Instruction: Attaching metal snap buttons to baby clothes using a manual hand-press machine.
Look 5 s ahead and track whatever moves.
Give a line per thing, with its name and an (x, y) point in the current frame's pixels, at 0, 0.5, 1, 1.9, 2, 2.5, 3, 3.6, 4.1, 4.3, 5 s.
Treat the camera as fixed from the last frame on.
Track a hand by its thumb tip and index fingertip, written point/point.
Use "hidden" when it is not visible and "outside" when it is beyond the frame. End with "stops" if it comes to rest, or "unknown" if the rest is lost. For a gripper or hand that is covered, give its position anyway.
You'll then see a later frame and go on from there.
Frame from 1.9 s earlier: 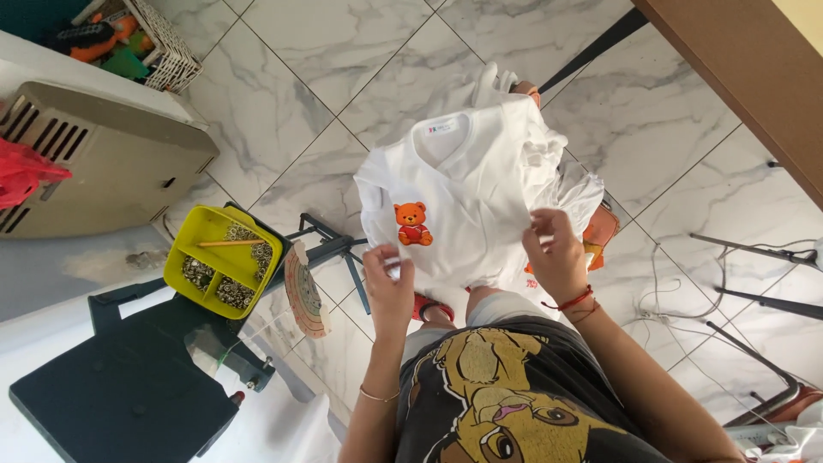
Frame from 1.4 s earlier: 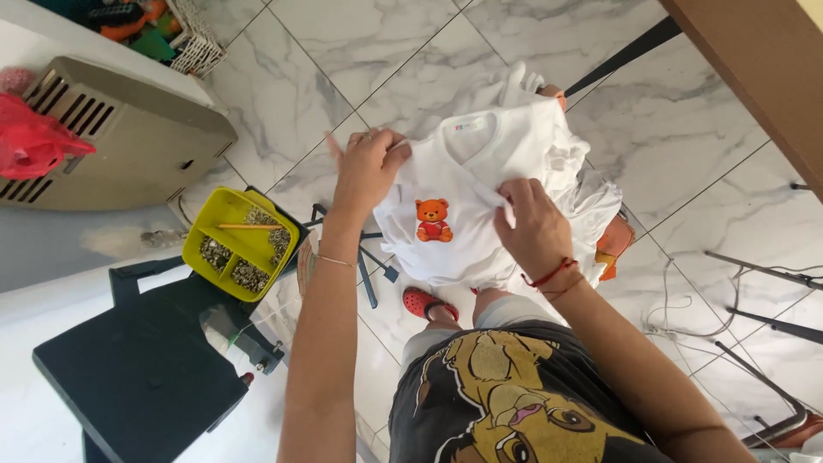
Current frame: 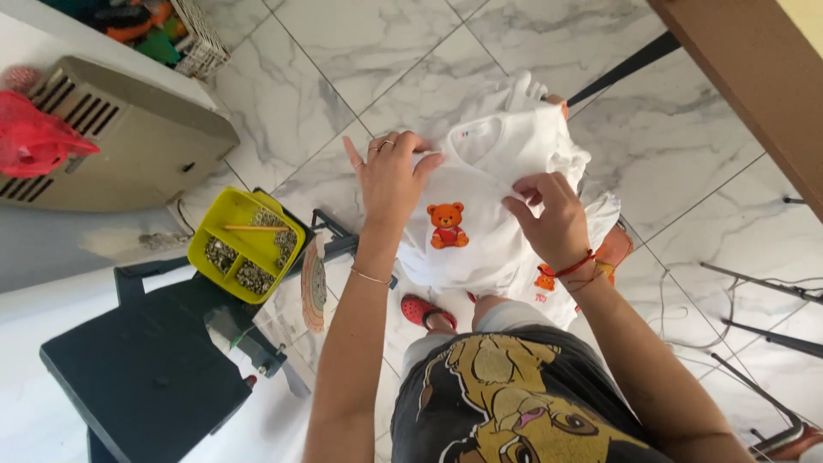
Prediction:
white baby wrap top with large orange bear: (473, 203) (475, 198) (478, 196) (474, 200) (472, 197) (478, 199) (482, 198) (478, 194) (482, 185) stops
left hand: (440, 158)/(418, 147) (424, 128)/(412, 134) (426, 127)/(414, 132) (444, 271)/(428, 259) (438, 267)/(429, 259) (438, 273)/(435, 262) (438, 204)/(442, 194) (429, 121)/(424, 128) (512, 199)/(510, 196) (522, 211)/(520, 206) (525, 196)/(524, 184)
right hand: (506, 199)/(519, 190) (513, 193)/(522, 180) (552, 209)/(550, 194) (526, 212)/(537, 213) (530, 218)/(537, 218) (531, 217)/(534, 215) (529, 205)/(542, 201) (529, 203)/(530, 202) (551, 201)/(543, 194) (542, 186)/(539, 174) (555, 190)/(546, 188)

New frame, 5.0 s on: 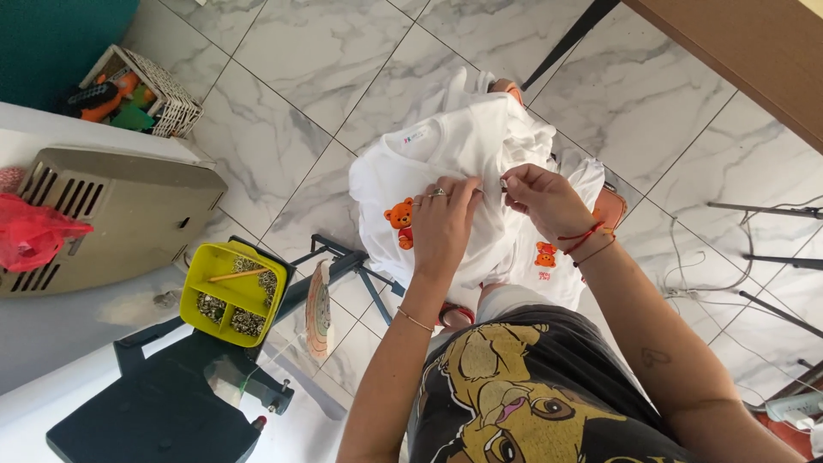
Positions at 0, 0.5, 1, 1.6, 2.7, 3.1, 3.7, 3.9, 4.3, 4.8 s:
white baby wrap top with large orange bear: (437, 186) (436, 187) (431, 188) (436, 199) (435, 195) (431, 195) (376, 271) (346, 316) (311, 411) (301, 445)
left hand: (479, 192)/(476, 180) (479, 194)/(477, 186) (486, 185)/(484, 175) (376, 149)/(364, 153) (490, 204)/(481, 200) (495, 207)/(481, 198) (410, 319)/(382, 318) (374, 365)/(356, 368) (310, 438)/(310, 433) (272, 452)/(282, 445)
right hand: (510, 178)/(501, 178) (495, 185)/(499, 182) (495, 196)/(497, 182) (501, 192)/(502, 180) (501, 183)/(498, 181) (495, 190)/(494, 187) (411, 296)/(409, 288) (384, 337)/(382, 328) (327, 401)/(334, 383) (279, 430)/(290, 423)

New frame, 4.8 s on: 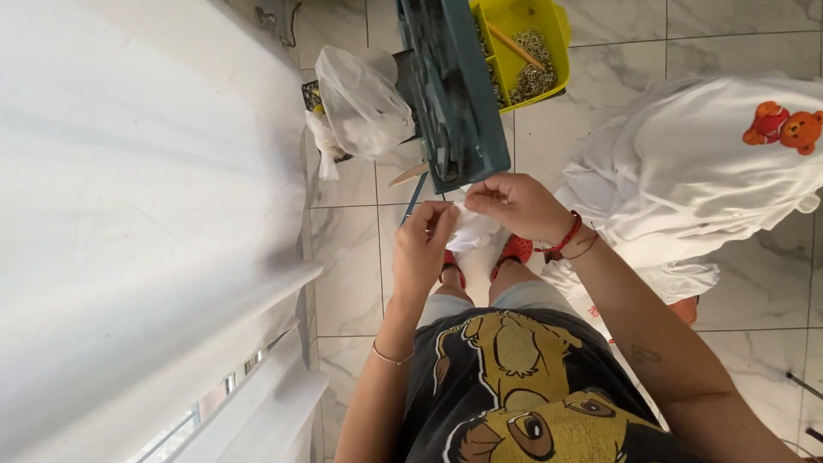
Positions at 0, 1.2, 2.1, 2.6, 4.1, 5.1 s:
white baby wrap top with large orange bear: (473, 231) (450, 208) (543, 228) (767, 160) (774, 160) (774, 160)
white baby garment with small bear and red text: (637, 286) (637, 286) (637, 286) (637, 286) (670, 292) (813, 359)
left hand: (452, 211)/(454, 215) (434, 189)/(436, 195) (629, 192)/(628, 184) (793, 291)/(811, 280) (602, 301)/(604, 291) (715, 383)/(728, 306)
right hand: (468, 201)/(469, 206) (474, 181)/(486, 194) (600, 201)/(604, 189) outside (671, 368)/(661, 357) (770, 370)/(758, 347)

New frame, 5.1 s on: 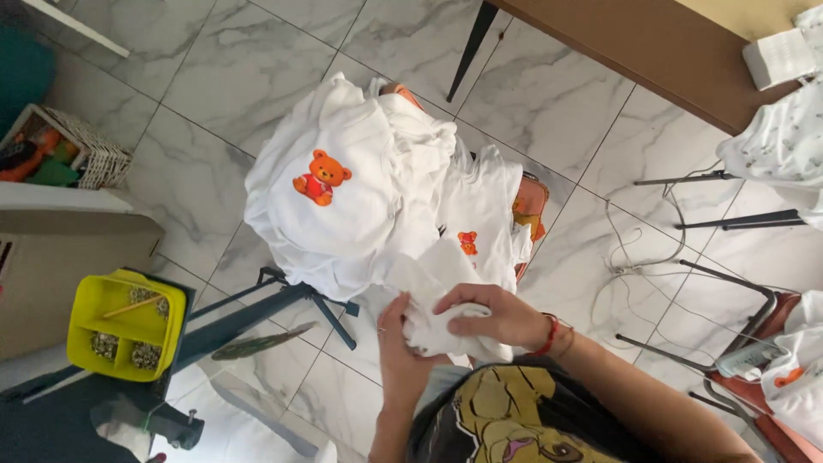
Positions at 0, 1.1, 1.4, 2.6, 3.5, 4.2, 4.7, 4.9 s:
white baby garment with small bear and red text: (444, 302) (244, 455) outside outside outside outside stops
left hand: (457, 351)/(405, 297) outside/(257, 454) outside outside stops
right hand: (449, 324)/(437, 309) (275, 407)/(268, 407) (245, 409)/(254, 400) outside/(140, 454) (152, 333)/(166, 318) (156, 334)/(165, 319) (160, 330)/(164, 321) (142, 336)/(151, 329)

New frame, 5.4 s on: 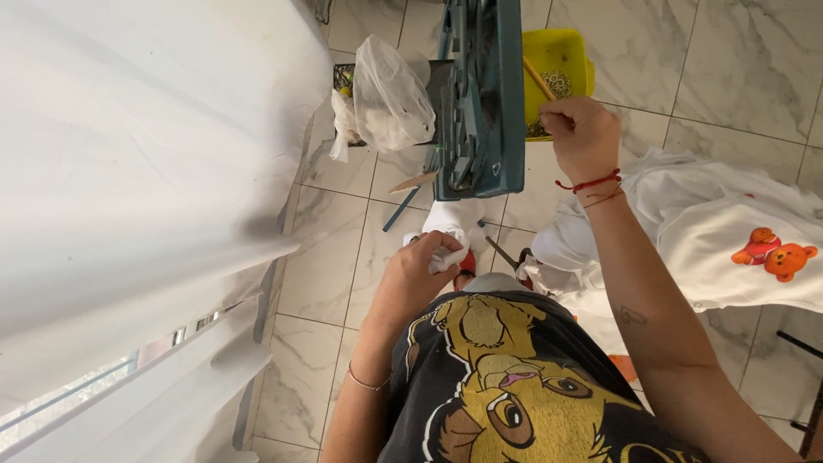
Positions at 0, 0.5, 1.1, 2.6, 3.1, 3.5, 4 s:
white baby garment with small bear and red text: (447, 235) (441, 235) (469, 279) (433, 247) (446, 216) (434, 223) (451, 227)
left hand: (456, 272)/(458, 247) (454, 271)/(455, 247) (452, 337)/(453, 313) (451, 263)/(442, 258) (441, 205)/(445, 212) (443, 221)/(445, 222) (443, 222)/(437, 233)
right hand: (552, 110)/(545, 100) (555, 110)/(551, 99) (474, 223)/(446, 233) (448, 247)/(448, 243) (463, 197)/(463, 193) (512, 152)/(514, 155) (529, 101)/(532, 98)

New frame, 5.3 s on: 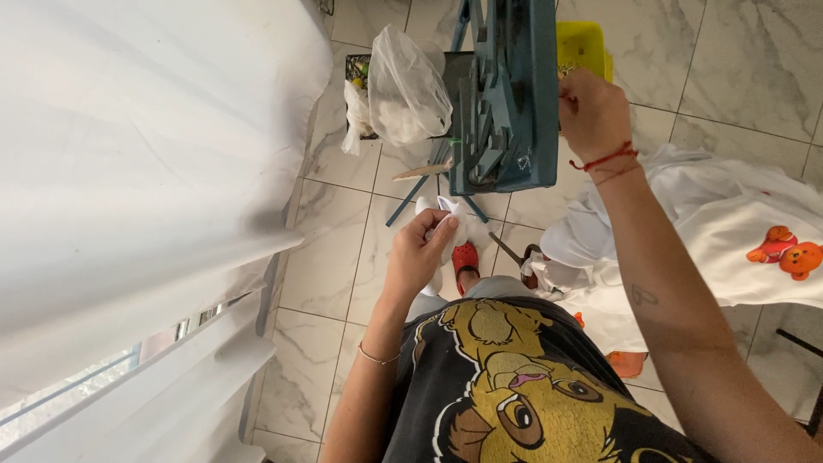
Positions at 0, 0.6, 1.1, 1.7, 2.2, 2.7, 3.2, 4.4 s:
white baby garment with small bear and red text: (457, 225) (460, 222) (463, 224) (461, 216) (438, 191) (456, 214) (463, 213) (482, 229)
left hand: (452, 220)/(453, 230) (450, 217)/(455, 214) (462, 213)/(462, 214) (455, 190)/(454, 197) (455, 187)/(454, 195) (452, 198)/(452, 199) (463, 225)/(446, 226) (477, 234)/(482, 239)
right hand: (557, 97)/(557, 102) (483, 167)/(478, 169) (478, 208)/(473, 198) (470, 173)/(476, 169) (474, 195)/(484, 191) (473, 173)/(479, 181) (481, 224)/(481, 225) (541, 51)/(537, 72)

